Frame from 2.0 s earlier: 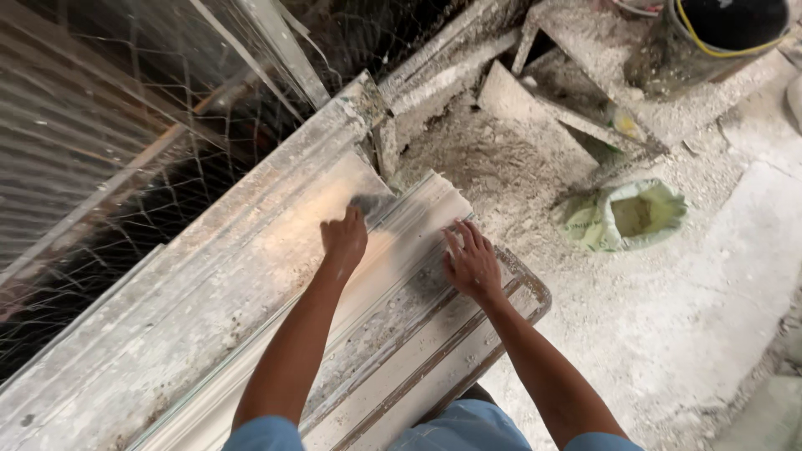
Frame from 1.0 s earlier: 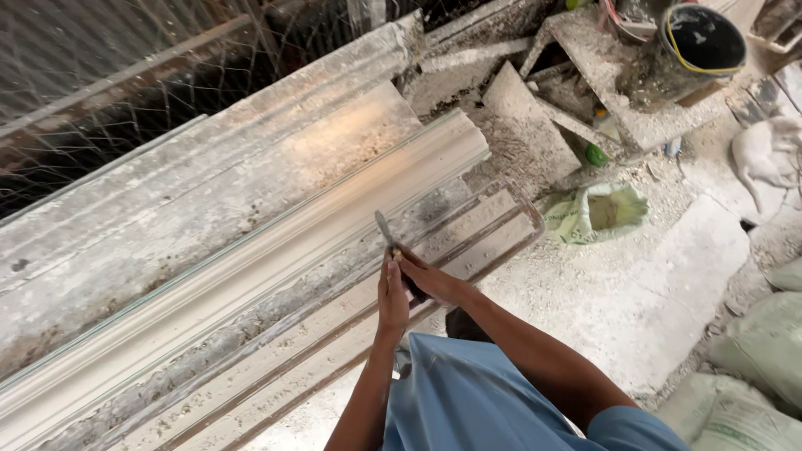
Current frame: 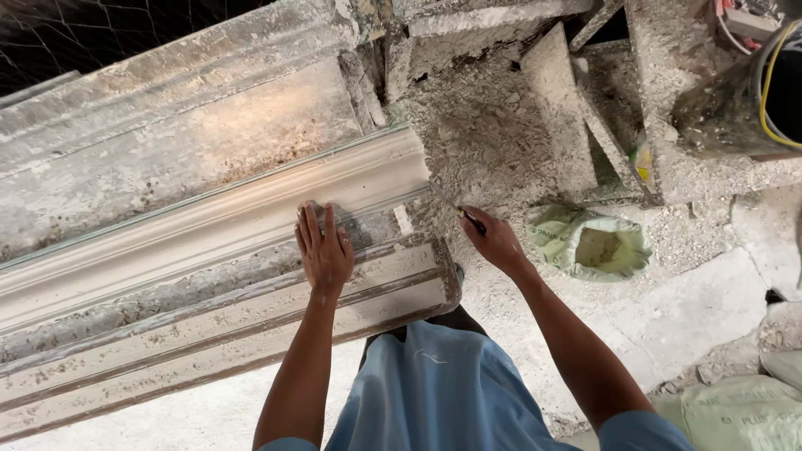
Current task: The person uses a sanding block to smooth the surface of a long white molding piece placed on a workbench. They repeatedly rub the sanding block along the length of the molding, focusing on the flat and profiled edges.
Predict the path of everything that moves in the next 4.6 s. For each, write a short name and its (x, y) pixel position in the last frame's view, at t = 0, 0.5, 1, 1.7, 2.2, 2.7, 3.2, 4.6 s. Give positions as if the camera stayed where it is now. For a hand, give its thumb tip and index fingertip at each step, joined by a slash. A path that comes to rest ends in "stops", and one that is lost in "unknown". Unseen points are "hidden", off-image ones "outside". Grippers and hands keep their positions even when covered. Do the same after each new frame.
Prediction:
putty knife with purple and yellow handle: (461, 213) (453, 177) (449, 166) (447, 161) (436, 143) (434, 141) (451, 131) outside
left hand: (339, 229)/(327, 203) (339, 230)/(327, 205) (338, 230)/(326, 204) (337, 229)/(326, 202) (340, 230)/(327, 204) (340, 230)/(327, 203) (341, 230)/(329, 202) outside
right hand: (462, 218)/(463, 205) (459, 190)/(457, 180) (454, 176)/(452, 166) (451, 172)/(449, 162) (441, 149)/(443, 145) (444, 138)/(445, 135) (452, 143)/(447, 153) outside/(120, 443)

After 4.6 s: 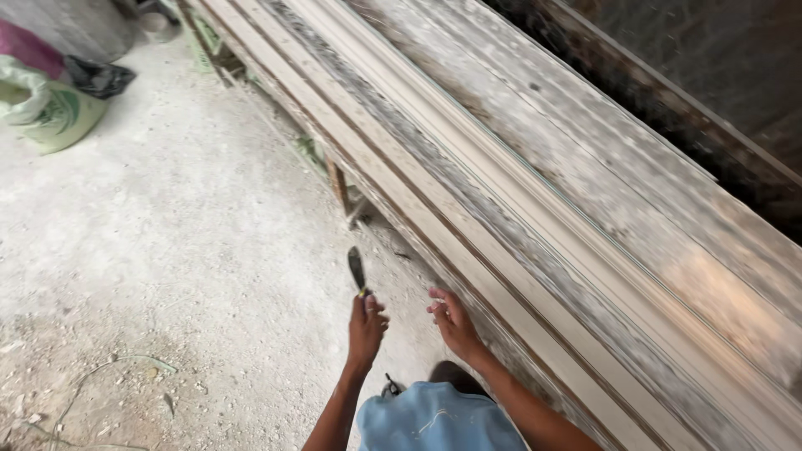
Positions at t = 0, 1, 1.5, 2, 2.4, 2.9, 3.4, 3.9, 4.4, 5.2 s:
putty knife with purple and yellow handle: (361, 283) (247, 57) outside outside outside outside outside outside outside outside
left hand: (371, 298)/(377, 300) (253, 68)/(258, 72) outside outside outside outside outside outside outside outside
right hand: (435, 306)/(431, 294) (343, 62)/(344, 59) (337, 35)/(366, 31) (333, 36)/(364, 31) (332, 35)/(364, 31) (330, 33)/(363, 30) (329, 30)/(362, 28) (329, 30)/(361, 28) (314, 47)/(338, 50) (303, 27)/(319, 34)

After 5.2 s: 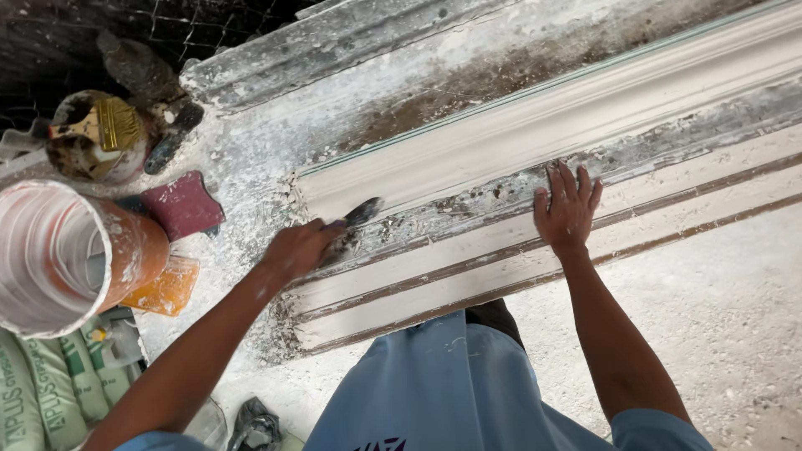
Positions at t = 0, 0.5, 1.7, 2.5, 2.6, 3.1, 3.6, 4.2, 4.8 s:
putty knife with purple and yellow handle: (347, 220) (445, 191) (579, 145) (705, 102) (719, 95) (751, 85) outside outside outside
left hand: (328, 247)/(343, 230) (426, 217)/(436, 204) (561, 169)/(558, 170) (691, 121)/(685, 120) (703, 115)/(696, 115) (737, 102)/(731, 98) outside outside outside
right hand: (543, 189)/(552, 171) (543, 188)/(557, 169) (542, 198)/(563, 176) (580, 207)/(597, 176) (633, 197)/(645, 172) (765, 154)/(801, 128) outside outside outside

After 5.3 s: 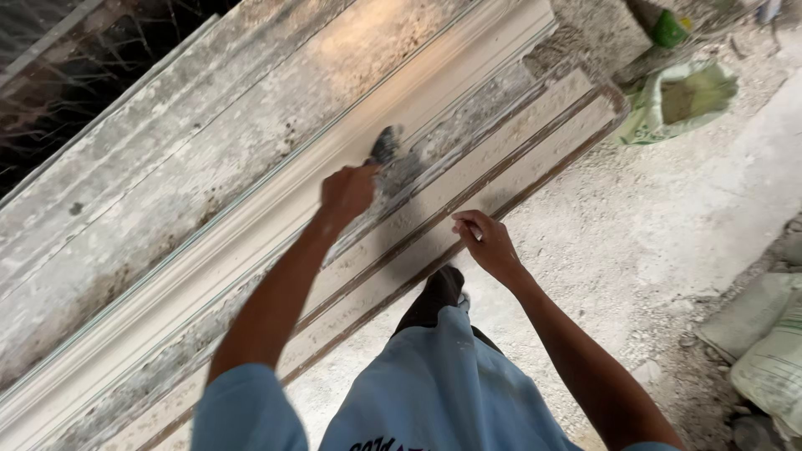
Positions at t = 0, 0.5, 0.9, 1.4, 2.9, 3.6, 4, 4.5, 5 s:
putty knife with purple and yellow handle: (377, 157) (399, 144) (469, 81) (524, 41) outside (461, 30) (468, 57) (369, 326) outside
left hand: (372, 179)/(382, 169) (391, 163)/(399, 159) (463, 103)/(460, 111) (520, 61)/(516, 67) outside/(451, 2) outside (475, 82)/(458, 76) (389, 329)/(369, 332) outside
right hand: (458, 223)/(457, 215) (549, 170)/(549, 165) (518, 128)/(516, 124) (596, 57)/(590, 55) (562, 53)/(565, 38) (565, 47)/(571, 29) (558, 59)/(559, 42) (475, 129)/(466, 115) (301, 323)/(304, 318)

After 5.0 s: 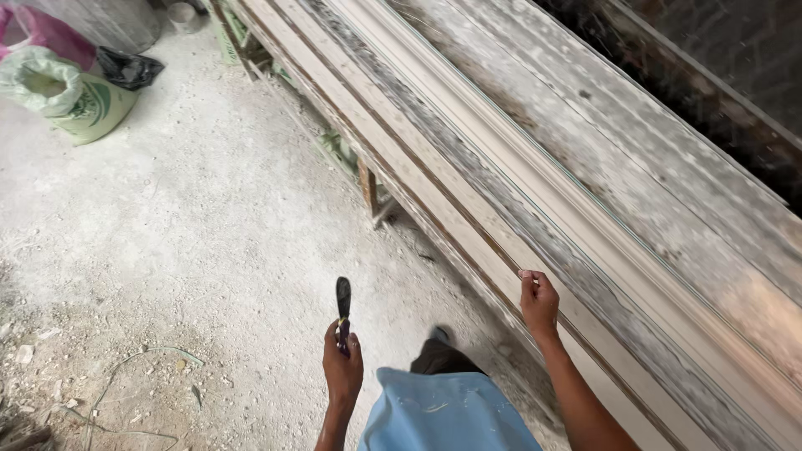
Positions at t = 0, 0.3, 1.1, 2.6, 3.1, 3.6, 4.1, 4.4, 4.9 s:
putty knife with purple and yellow handle: (343, 318) (308, 268) (247, 95) outside outside outside outside outside (403, 9)
left hand: (352, 335)/(338, 322) (317, 281)/(304, 273) (244, 93)/(246, 97) outside outside outside outside outside (396, 1)/(411, 10)
right hand: (525, 274)/(521, 274) (466, 205)/(464, 207) (349, 70)/(350, 71) outside outside (361, 7)/(375, 1) (372, 37)/(390, 45) (372, 39)/(392, 48) (374, 44)/(392, 56)

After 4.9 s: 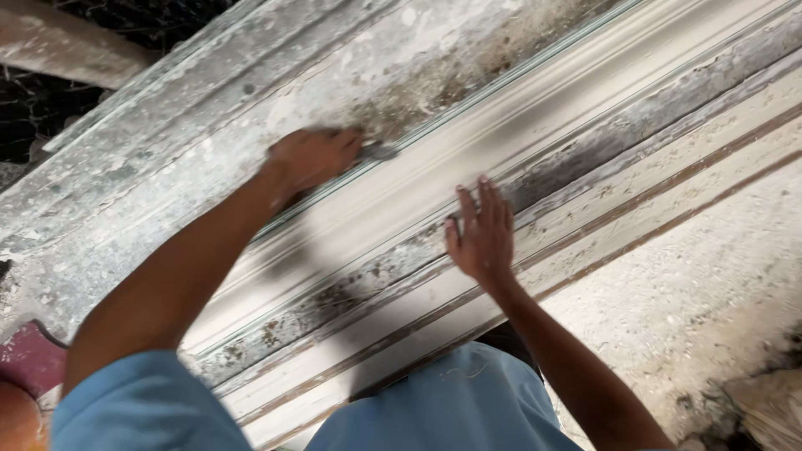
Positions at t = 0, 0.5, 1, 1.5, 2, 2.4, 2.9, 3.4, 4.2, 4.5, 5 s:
putty knife with purple and yellow handle: (358, 149) outside outside outside outside outside outside outside outside outside outside
left hand: (344, 160)/(359, 134) (605, 7)/outside outside outside outside outside outside outside outside outside outside
right hand: (451, 215)/(465, 184) (617, 152)/(637, 110) (731, 85)/(752, 43) outside outside outside outside outside outside outside outside

